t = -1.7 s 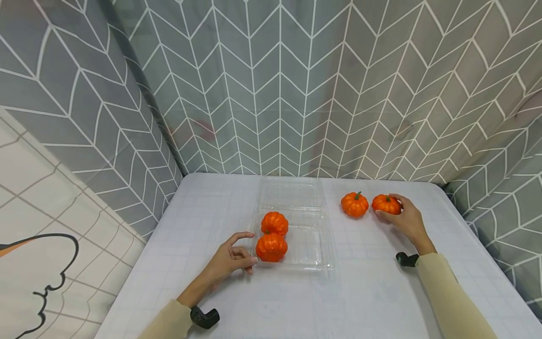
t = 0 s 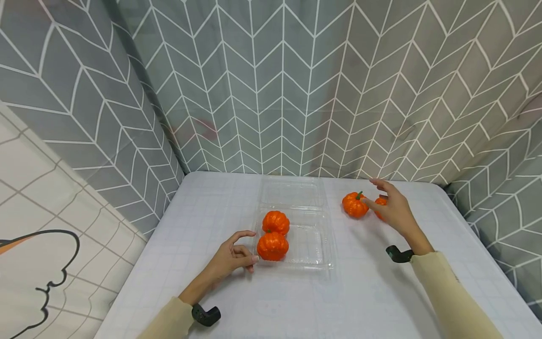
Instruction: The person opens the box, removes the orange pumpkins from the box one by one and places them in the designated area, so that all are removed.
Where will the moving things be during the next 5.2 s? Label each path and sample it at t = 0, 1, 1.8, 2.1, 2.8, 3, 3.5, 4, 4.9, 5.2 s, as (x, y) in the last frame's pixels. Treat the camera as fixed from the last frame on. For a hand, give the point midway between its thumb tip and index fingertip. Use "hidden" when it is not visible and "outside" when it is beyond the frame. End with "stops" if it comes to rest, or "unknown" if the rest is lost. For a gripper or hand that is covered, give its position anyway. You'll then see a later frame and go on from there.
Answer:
small orange pumpkin: (273, 247) (273, 247) (273, 247) (273, 247) (273, 247) (272, 247) (271, 249) (273, 248) (279, 233) (282, 229)
right hand: (368, 191) (320, 202) (293, 215) (285, 221) (274, 240) (272, 242) (269, 246) (269, 246) (276, 235) (279, 230)

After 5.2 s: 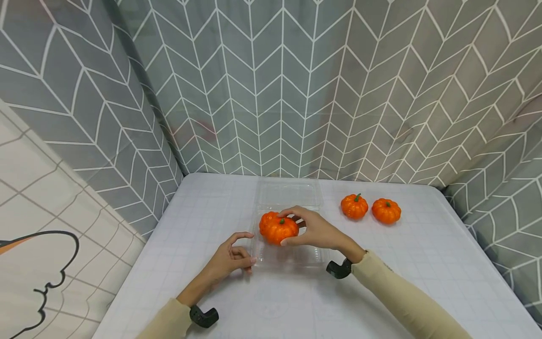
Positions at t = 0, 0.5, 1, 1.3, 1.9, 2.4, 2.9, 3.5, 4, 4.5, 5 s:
small orange pumpkin: (281, 231) (289, 226) (300, 222) (308, 221) (327, 219) (341, 219) (354, 224) (362, 229) (362, 231) stops
right hand: (278, 232) (284, 227) (297, 224) (305, 224) (326, 220) (341, 219) (353, 225) (361, 229) (361, 232) (360, 232) (363, 224)

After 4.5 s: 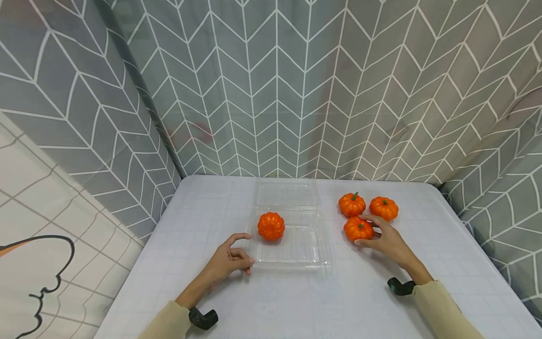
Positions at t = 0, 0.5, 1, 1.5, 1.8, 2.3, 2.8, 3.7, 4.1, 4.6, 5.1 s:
small orange pumpkin: (271, 226) (271, 226) (271, 226) (271, 226) (271, 226) (271, 226) (271, 226) (269, 232) (268, 239) (268, 246) (271, 240)
right hand: (358, 231) (360, 222) (351, 210) (328, 205) (312, 209) (292, 212) (279, 217) (269, 227) (268, 233) (266, 247) (267, 242)

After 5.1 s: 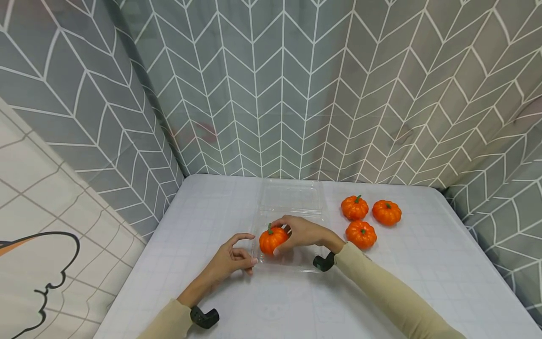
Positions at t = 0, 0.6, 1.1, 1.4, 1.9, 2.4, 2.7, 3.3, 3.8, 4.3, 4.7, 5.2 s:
small orange pumpkin: (274, 241) (278, 227) (286, 222) (290, 220) (300, 217) (312, 214) (323, 212) (343, 215) (359, 217) (374, 219) (382, 222) (390, 225)
right hand: (270, 243) (275, 229) (284, 225) (288, 222) (299, 218) (312, 217) (323, 214) (345, 216) (361, 217) (375, 219) (386, 222) (394, 225)

